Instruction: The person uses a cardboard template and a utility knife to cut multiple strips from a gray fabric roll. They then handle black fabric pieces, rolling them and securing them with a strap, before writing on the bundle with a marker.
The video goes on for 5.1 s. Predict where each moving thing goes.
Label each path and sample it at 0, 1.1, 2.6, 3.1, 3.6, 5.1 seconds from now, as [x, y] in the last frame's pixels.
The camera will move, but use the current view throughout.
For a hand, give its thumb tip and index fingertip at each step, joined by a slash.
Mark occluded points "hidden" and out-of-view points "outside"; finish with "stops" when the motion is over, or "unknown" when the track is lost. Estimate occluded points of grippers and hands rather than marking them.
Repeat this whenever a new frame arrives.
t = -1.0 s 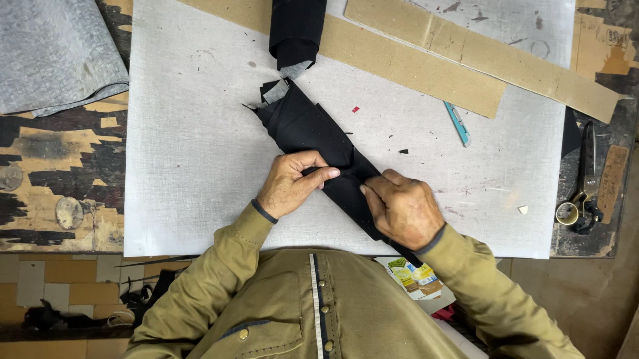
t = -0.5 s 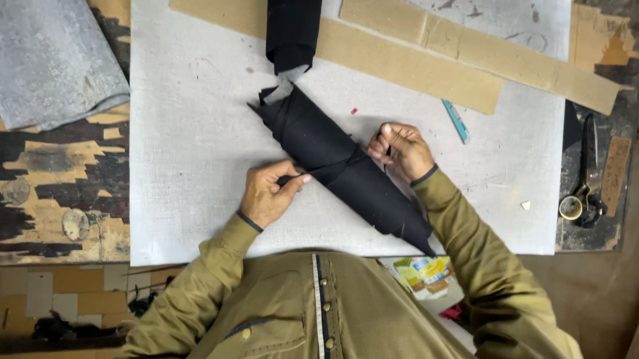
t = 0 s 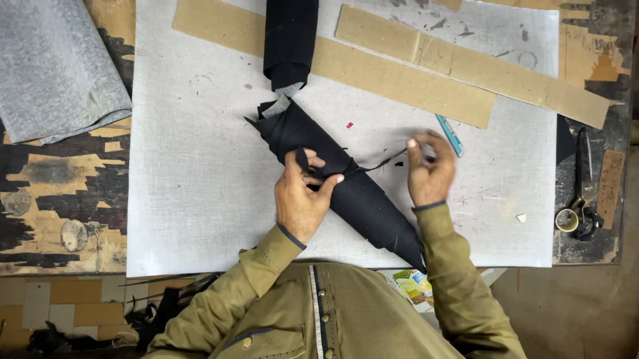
rolled black fabric bundle: [334, 175] [338, 181] [332, 184] [330, 183] [372, 193] [380, 191]
black fabric tie strip: [354, 170] [348, 166] [338, 185] [335, 183] [381, 197] hidden
left hand: [341, 176]/[314, 153] [338, 175]/[329, 139] [339, 196]/[333, 188] [308, 181]/[259, 150] [375, 171]/[333, 110] [380, 128]/[365, 121]
right hand: [405, 145]/[404, 150] [348, 174]/[348, 167] [349, 187]/[342, 187] [362, 227]/[365, 178] [510, 220]/[516, 207] [368, 171]/[367, 161]

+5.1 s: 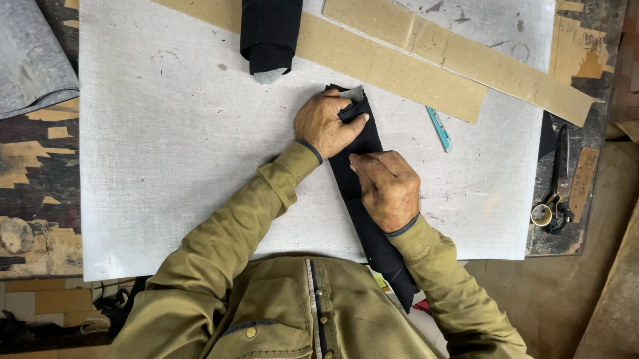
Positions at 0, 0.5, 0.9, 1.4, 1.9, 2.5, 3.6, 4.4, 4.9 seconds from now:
small white chalk piece: hidden hidden hidden [364, 160] [355, 162] [374, 146] [366, 208] [383, 218] [393, 224]
left hand: [366, 118]/[349, 109] [366, 119]/[350, 114] [366, 120]/[350, 114] [364, 121]/[348, 118] [365, 120]/[348, 122] [363, 120]/[346, 123] [361, 119]/[352, 119] [359, 118]/[345, 122] [354, 117]/[339, 123]
right hand: [353, 167]/[352, 158] [354, 165]/[347, 158] [360, 176]/[354, 170] [366, 161]/[368, 156] [361, 166]/[358, 161] [376, 147]/[379, 142] [371, 211]/[374, 203] [391, 234]/[385, 229] [395, 222]/[396, 215]

